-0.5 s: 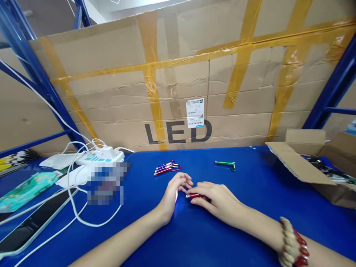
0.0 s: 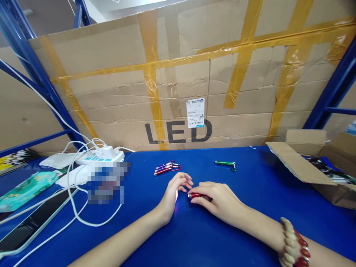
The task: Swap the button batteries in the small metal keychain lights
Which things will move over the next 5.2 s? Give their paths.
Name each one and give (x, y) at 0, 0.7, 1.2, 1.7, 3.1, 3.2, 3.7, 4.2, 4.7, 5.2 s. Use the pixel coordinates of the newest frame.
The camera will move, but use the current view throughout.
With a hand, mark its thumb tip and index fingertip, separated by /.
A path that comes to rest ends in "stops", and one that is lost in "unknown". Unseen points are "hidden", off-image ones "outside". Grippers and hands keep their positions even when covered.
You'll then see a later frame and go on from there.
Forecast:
red metal keychain light: (197, 196) (197, 198) (210, 174) (221, 168) stops
red metal keychain light: (164, 171) (164, 171) (169, 170) (178, 180) (195, 188) (195, 187) (197, 193) (198, 194) (198, 196) (197, 192)
left hand: (187, 179)/(190, 180) (187, 179)/(190, 181) (165, 175)/(166, 167) (179, 179)/(178, 180) (196, 189)/(198, 189) (195, 188)/(197, 188) (200, 195)/(202, 194) (202, 197)/(203, 195) (201, 197)/(204, 197) (199, 193)/(202, 193)
right hand: (192, 198)/(189, 198) (193, 194)/(190, 200) (212, 173)/(205, 173) (211, 169)/(205, 165) (224, 168)/(219, 166) (216, 168)/(211, 164) (224, 168)/(221, 165) (230, 166)/(228, 166) (224, 166)/(221, 161) (216, 165)/(214, 161)

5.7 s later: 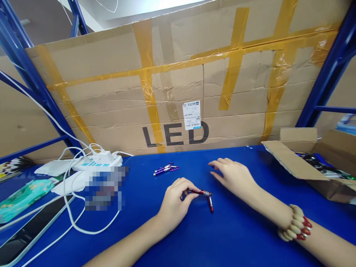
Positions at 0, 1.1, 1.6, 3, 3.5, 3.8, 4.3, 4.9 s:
left hand: (198, 191)/(200, 193) (194, 190)/(197, 201) (180, 177)/(184, 175) (173, 173)/(182, 174) stops
right hand: (214, 171)/(210, 167) (193, 189)/(195, 205) (194, 188)/(192, 188) (193, 189)/(192, 194) (192, 194)/(194, 196) (192, 192)/(192, 193) stops

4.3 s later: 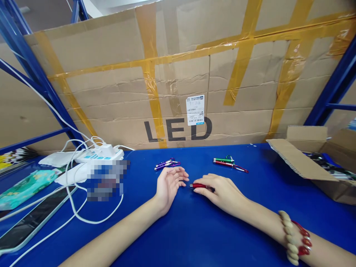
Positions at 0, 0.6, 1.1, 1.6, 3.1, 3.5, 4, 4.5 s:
red metal keychain light: (200, 185) (199, 185) (199, 190) (196, 191) (195, 189) (194, 191) (211, 176) (221, 166)
left hand: (175, 168)/(184, 169) (175, 168)/(184, 171) (174, 169)/(184, 172) (175, 170)/(185, 173) (177, 170)/(186, 174) (178, 170)/(186, 173) (179, 178)/(178, 169) (171, 173)/(164, 164)
right hand: (195, 187)/(192, 188) (195, 186)/(192, 189) (192, 192)/(195, 196) (191, 192)/(192, 196) (191, 191)/(190, 192) (193, 186)/(191, 193) (211, 175)/(206, 172) (224, 164)/(217, 164)

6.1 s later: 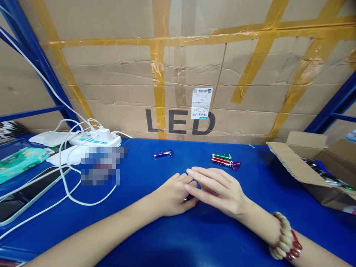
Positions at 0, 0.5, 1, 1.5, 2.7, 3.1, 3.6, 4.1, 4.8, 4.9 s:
purple metal keychain light: (191, 193) (191, 196) (192, 187) (192, 195) (190, 189) (185, 178) (186, 175) (179, 172) (170, 167) (171, 166)
right hand: (200, 188)/(185, 186) (201, 185)/(185, 182) (202, 180)/(188, 171) (205, 166)/(197, 152) (194, 175)/(191, 160) (195, 173)/(195, 159) (199, 171)/(193, 168) (188, 176)/(186, 171) (178, 165)/(172, 165) (179, 166)/(172, 166)

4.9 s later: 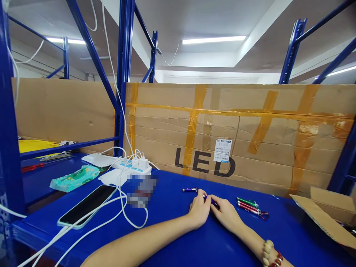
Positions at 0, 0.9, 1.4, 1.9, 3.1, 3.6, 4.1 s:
purple metal keychain light: (210, 200) (205, 200) (207, 199) (208, 197) (213, 192) (210, 193) (210, 198)
left hand: (208, 196)/(208, 198) (203, 190)/(204, 195) (199, 191)/(202, 195) (200, 191)/(203, 194) (194, 187)/(197, 188) (199, 190)/(202, 196) (199, 192)/(203, 201)
right hand: (211, 203)/(204, 202) (207, 202)/(202, 205) (206, 201)/(202, 198) (208, 199)/(203, 197) (213, 194)/(208, 188) (212, 197)/(205, 190) (208, 198)/(206, 198)

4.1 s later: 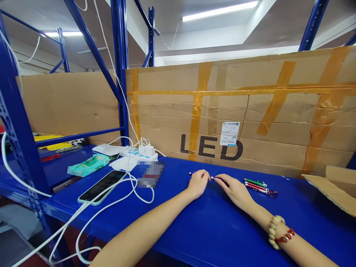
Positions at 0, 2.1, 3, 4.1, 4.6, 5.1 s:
purple metal keychain light: (217, 179) hidden (200, 175) hidden (198, 176) (201, 177)
left hand: (206, 174)/(210, 181) (210, 177)/(212, 183) (196, 165)/(197, 167) (199, 167)/(204, 172) (196, 165)/(201, 168) (195, 160)/(203, 166)
right hand: (215, 179)/(212, 180) (215, 187)/(218, 189) (198, 179)/(199, 182) (200, 180)/(200, 184) (198, 178)/(197, 182) (196, 178)/(194, 176)

